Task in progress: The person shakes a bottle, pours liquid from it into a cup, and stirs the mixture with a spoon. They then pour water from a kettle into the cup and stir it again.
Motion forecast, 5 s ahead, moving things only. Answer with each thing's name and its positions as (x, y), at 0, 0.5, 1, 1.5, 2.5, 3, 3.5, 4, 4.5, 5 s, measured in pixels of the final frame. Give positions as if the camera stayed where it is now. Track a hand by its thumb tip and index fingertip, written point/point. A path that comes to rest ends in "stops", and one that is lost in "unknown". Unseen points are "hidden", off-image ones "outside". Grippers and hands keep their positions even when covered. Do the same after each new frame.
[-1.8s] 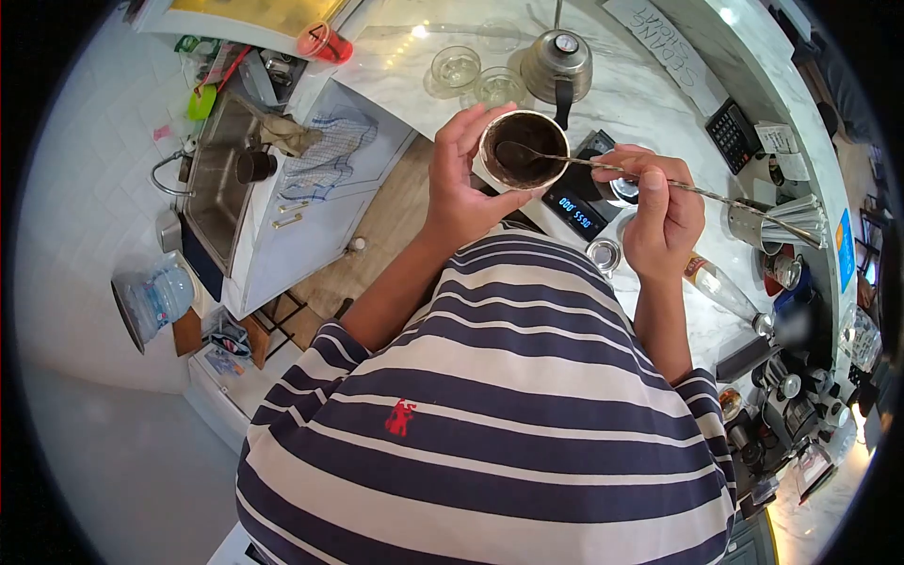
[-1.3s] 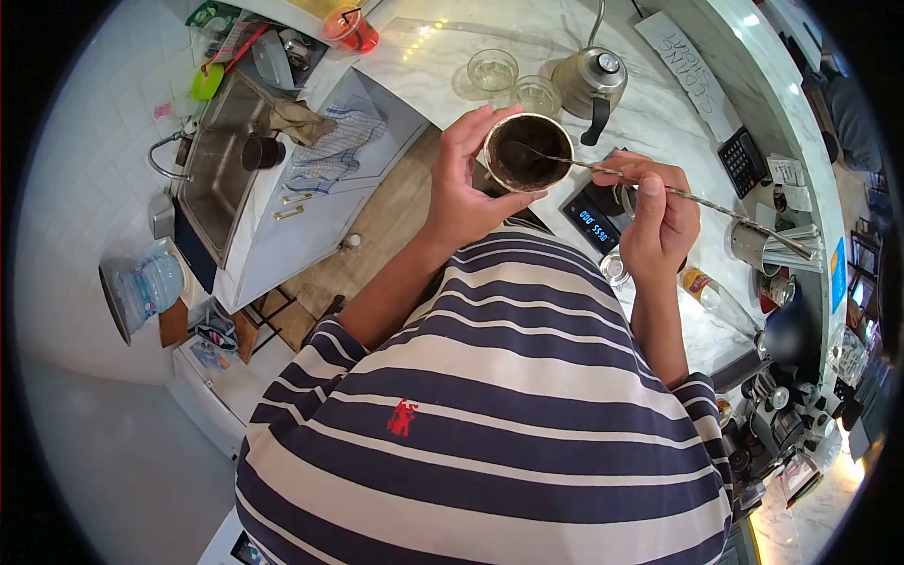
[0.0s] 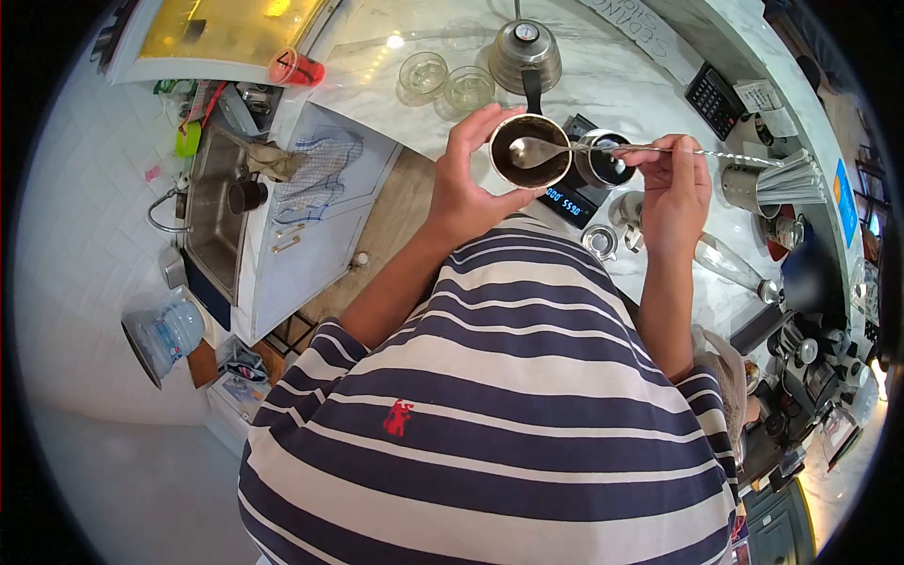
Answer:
white paper cup of coffee grounds: (528, 153) (544, 145) (549, 144) (543, 148) (422, 181) (395, 182) (442, 167) (499, 164) (530, 161) (548, 145)
long twisted metal bar spoon: (650, 148) (704, 166) (716, 160) (682, 168) (554, 173) (510, 174) (586, 188) (645, 208) (671, 208) (721, 196)
left hand: (534, 189)/(495, 107) (551, 179)/(513, 99) (553, 180)/(520, 99) (558, 188)/(506, 102) (459, 205)/(362, 164) (432, 203)/(327, 171) (469, 198)/(388, 140) (512, 197)/(445, 124) (540, 195)/(487, 115) (558, 183)/(518, 102)
right hand: (685, 141)/(657, 143) (726, 164)/(706, 159) (745, 162)/(723, 154) (685, 159)/(654, 151) (556, 164)/(527, 160) (503, 164)/(479, 165) (581, 181)/(553, 172) (648, 197)/(611, 186) (675, 199)/(640, 185) (754, 208)/(726, 190)

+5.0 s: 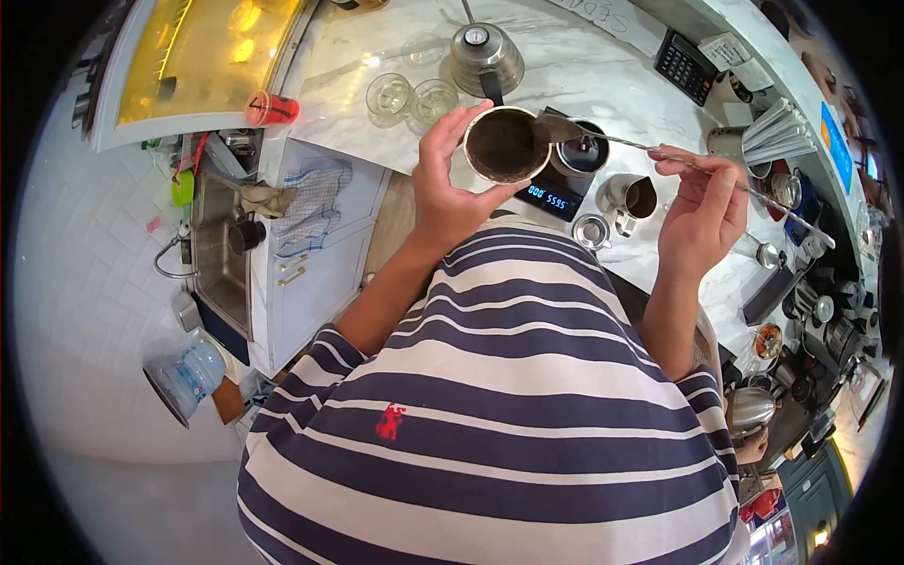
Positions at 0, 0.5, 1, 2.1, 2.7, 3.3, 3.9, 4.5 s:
white paper cup of coffee grounds: (504, 147) (523, 136) (520, 135) (509, 139) (481, 150) (408, 171) (410, 160) (442, 146)
long twisted metal bar spoon: (691, 164) (708, 160) (695, 154) (650, 143) (621, 143) (528, 146) (523, 127) (559, 113)
left hand: (524, 183)/(463, 111) (535, 171)/(489, 97) (536, 169)/(485, 96) (525, 175)/(463, 98) (504, 185)/(431, 120) (442, 196)/(353, 153) (441, 186)/(349, 140) (464, 178)/(395, 116)
right hand: (729, 170)/(696, 157) (741, 167)/(715, 159) (706, 148)/(683, 143) (649, 129)/(615, 129) (612, 128)/(577, 132) (509, 139)/(492, 144) (528, 110)/(497, 127) (590, 93)/(555, 110)

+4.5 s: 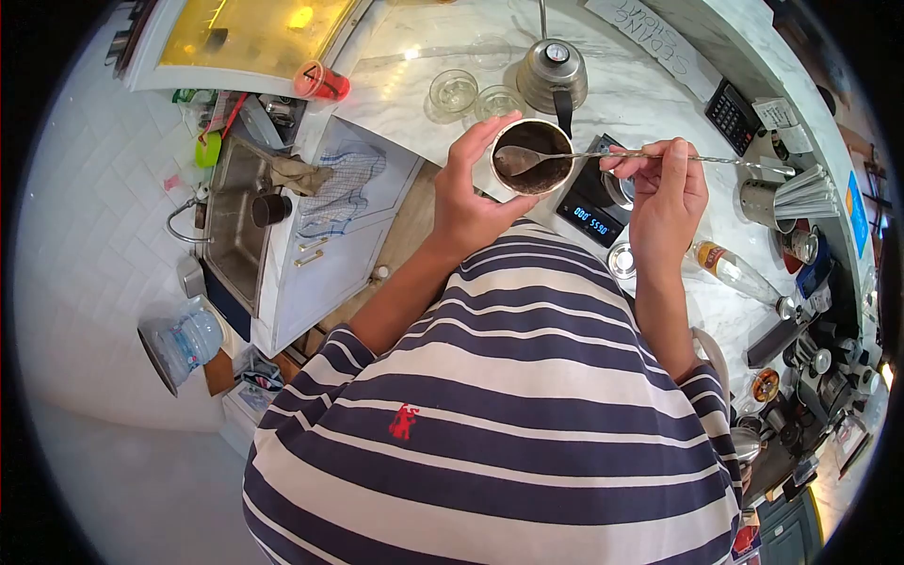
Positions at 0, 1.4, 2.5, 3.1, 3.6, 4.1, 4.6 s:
white paper cup of coffee grounds: (530, 158) (580, 158) (559, 162) stops
long twisted metal bar spoon: (648, 154) (739, 191) (702, 190) (702, 191) (700, 193) (700, 195) (695, 188)
left hand: (539, 193)/(493, 118) (582, 193)/(557, 111) (566, 194)/(520, 118) stops
right hand: (680, 143)/(645, 150) (756, 187)/(732, 182) (722, 188)/(685, 173) (705, 179)/(666, 171) (694, 175)/(654, 174) (700, 180)/(657, 176) (714, 176)/(673, 174)

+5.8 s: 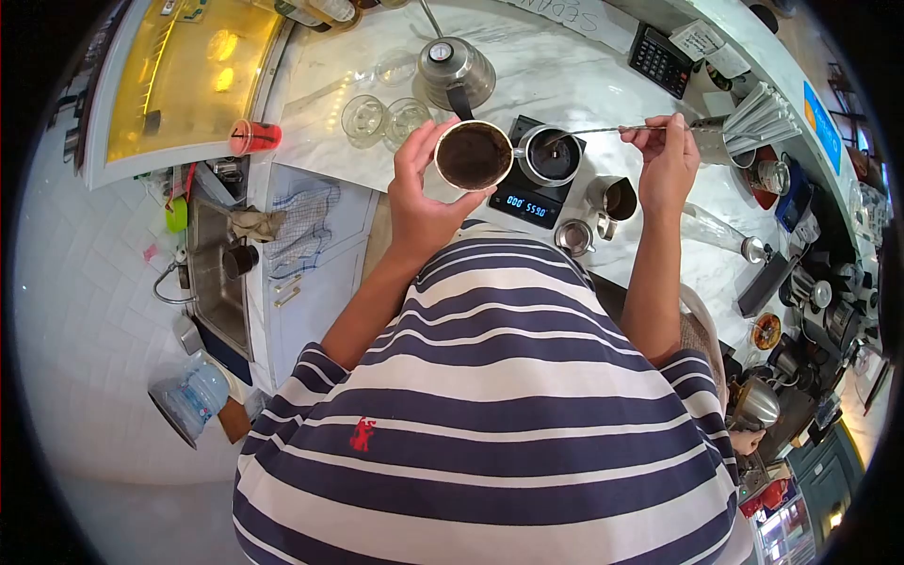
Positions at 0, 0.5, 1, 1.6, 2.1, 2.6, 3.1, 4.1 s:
white paper cup of coffee grounds: (472, 157) (469, 160) (454, 165) (421, 163) (374, 172) (320, 199) (307, 215) (388, 178)
long twisted metal bar spoon: (655, 127) (669, 132) (597, 133) (550, 147) (483, 159) (381, 183) (377, 186) (573, 164)
left hand: (486, 188)/(432, 122) (484, 191)/(428, 124) (475, 197)/(409, 126) (444, 192)/(373, 132) (407, 197)/(323, 148) (352, 220)/(280, 184) (338, 234)/(270, 200) (415, 209)/(351, 147)
right hand: (676, 115)/(648, 120) (717, 125)/(682, 127) (631, 114)/(592, 126) (554, 130)/(525, 138) (482, 141)/(459, 152) (385, 165)/(378, 174) (401, 160)/(381, 174) (649, 172)/(607, 166)

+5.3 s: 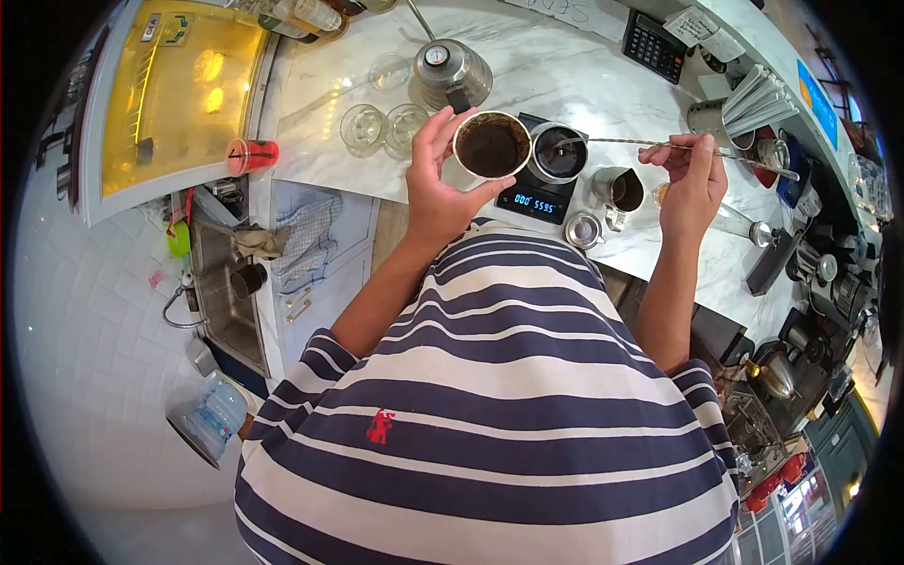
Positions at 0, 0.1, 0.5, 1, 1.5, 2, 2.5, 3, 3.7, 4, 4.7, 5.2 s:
white paper cup of coffee grounds: (490, 147) (490, 146) (490, 94) (561, 66) (559, 69) (548, 72) stops
long twisted metal bar spoon: (675, 145) (677, 146) (696, 170) (675, 185) (675, 180) (678, 188) (659, 193) (643, 211) (635, 206) (627, 213) (629, 215) (639, 213)
left hand: (506, 182)/(450, 110) (506, 179)/(449, 109) (511, 123)/(460, 49) (562, 88)/(566, 39) (559, 90)/(563, 40) (539, 125)/(510, 75) (525, 155)/(522, 139) (527, 155)/(522, 151) stops
right hand: (706, 137)/(672, 138) (706, 139)/(671, 140) (733, 170)/(698, 162) (691, 180)/(656, 173) (684, 176)/(652, 169) (673, 176)/(646, 172) (653, 177)/(635, 173) (630, 201)/(624, 186) (625, 198)/(617, 183) (616, 202)/(609, 187) (620, 205)/(611, 191) (631, 206)/(619, 193)

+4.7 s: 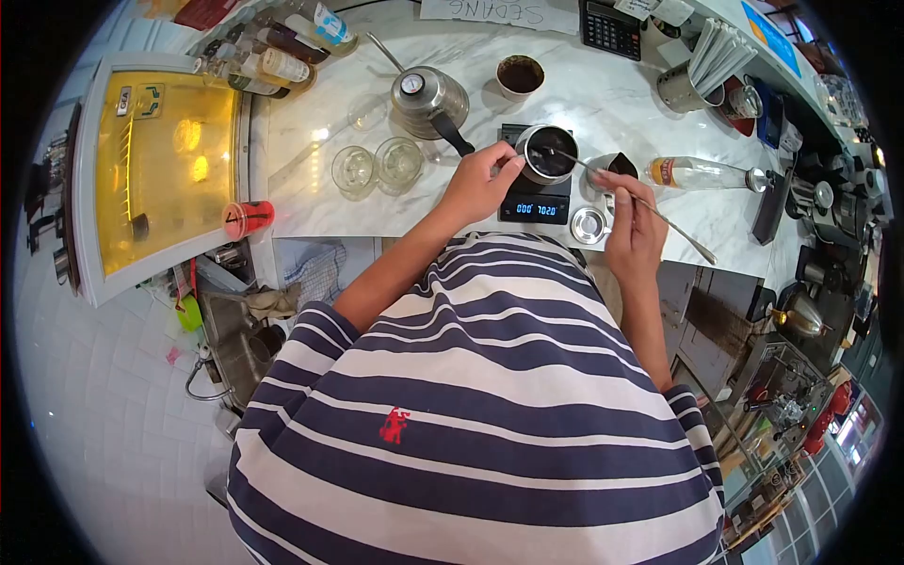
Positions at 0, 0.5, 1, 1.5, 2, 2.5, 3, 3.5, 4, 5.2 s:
long twisted metal bar spoon: (631, 195) (640, 191) (644, 199) (634, 205) (637, 193) (643, 199) (639, 202) (637, 191) (644, 196) (650, 189)

